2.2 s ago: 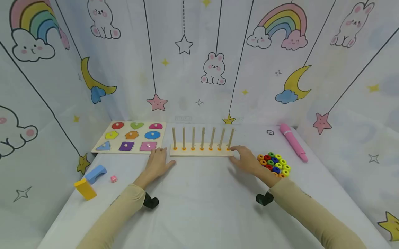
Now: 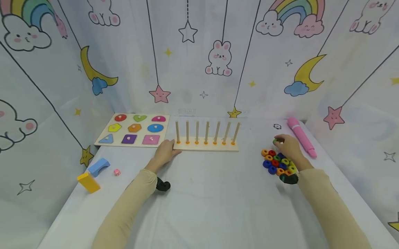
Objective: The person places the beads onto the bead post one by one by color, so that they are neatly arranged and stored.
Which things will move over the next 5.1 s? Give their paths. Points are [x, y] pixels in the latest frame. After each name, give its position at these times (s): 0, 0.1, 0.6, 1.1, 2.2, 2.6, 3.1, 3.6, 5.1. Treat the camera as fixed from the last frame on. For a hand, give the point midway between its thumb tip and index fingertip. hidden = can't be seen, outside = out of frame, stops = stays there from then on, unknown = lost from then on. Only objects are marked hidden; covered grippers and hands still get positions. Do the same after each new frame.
green bead: [276, 142] [275, 139] [252, 118] [217, 111] [177, 127] [179, 142] stops
green bead: [277, 158] [277, 158] [277, 158] [277, 158] [277, 158] [277, 158] [277, 158] [277, 158] [261, 137]
right hand: [276, 141] [276, 138] [254, 116] [217, 111] [176, 120] [196, 114] [247, 126] [275, 149] [263, 135]

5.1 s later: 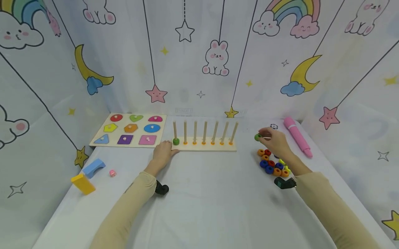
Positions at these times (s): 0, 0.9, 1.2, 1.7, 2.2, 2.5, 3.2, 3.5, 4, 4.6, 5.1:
green bead: [257, 137] [186, 117] [175, 121] [176, 139] stops
orange bead: [261, 153] [261, 153] [261, 153] [261, 153] [261, 153] [261, 153] [261, 152] [261, 150] [247, 120] [195, 121] [185, 122]
right hand: [260, 135] [187, 114] [175, 119] [182, 119] [236, 113] [257, 130] [262, 152] [261, 149] [246, 119] [194, 118] [183, 120]

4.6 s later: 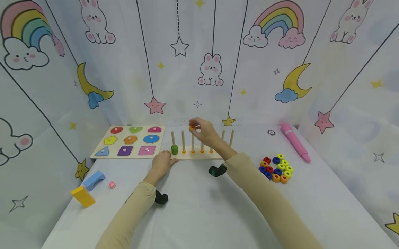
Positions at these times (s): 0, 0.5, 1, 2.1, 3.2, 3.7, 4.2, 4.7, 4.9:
orange bead: [192, 129] [182, 131] [184, 151] stops
orange bead: [264, 164] [264, 164] [264, 164] [264, 164] [259, 162] [239, 133] [195, 127] [176, 128] [177, 144]
right hand: [191, 126] [180, 128] [195, 127] [262, 153] [261, 161] [242, 130] [199, 124] [181, 127] [182, 127]

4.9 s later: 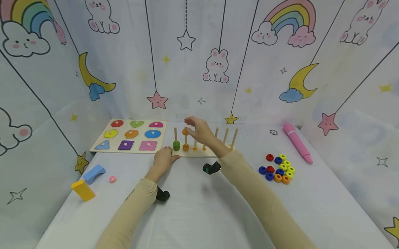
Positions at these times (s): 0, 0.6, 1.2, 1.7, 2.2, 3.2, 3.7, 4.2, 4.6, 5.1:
orange bead: [278, 178] hidden hidden [279, 177] [276, 173] [214, 133] [189, 127] [186, 140] stops
right hand: [186, 124] [225, 135] [274, 168] [283, 178] [278, 171] [215, 132] [190, 123] [186, 124] [206, 126] [252, 148]

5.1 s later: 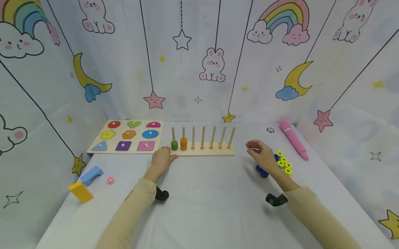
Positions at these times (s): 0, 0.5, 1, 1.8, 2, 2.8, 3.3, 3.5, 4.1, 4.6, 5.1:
orange bead: [287, 179] [287, 179] [288, 179] [264, 161] [242, 149] [187, 125] [183, 137] stops
right hand: [249, 146] [282, 167] [293, 178] [265, 160] [243, 148] [186, 124] [185, 124] [192, 123] [228, 147] [261, 166] [264, 173]

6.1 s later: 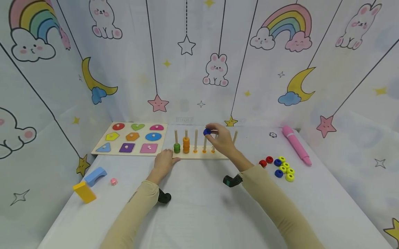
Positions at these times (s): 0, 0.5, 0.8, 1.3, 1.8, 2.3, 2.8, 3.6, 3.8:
blue bead: [207, 132] [199, 128] [197, 128] [195, 150] stops
blue bead: [262, 171] [262, 171] [262, 171] [262, 171] [261, 171] [261, 171] [258, 170] [207, 135] [202, 129]
right hand: [207, 132] [198, 128] [196, 127] [199, 127] [233, 148] [264, 170] [259, 169] [209, 134] [202, 128]

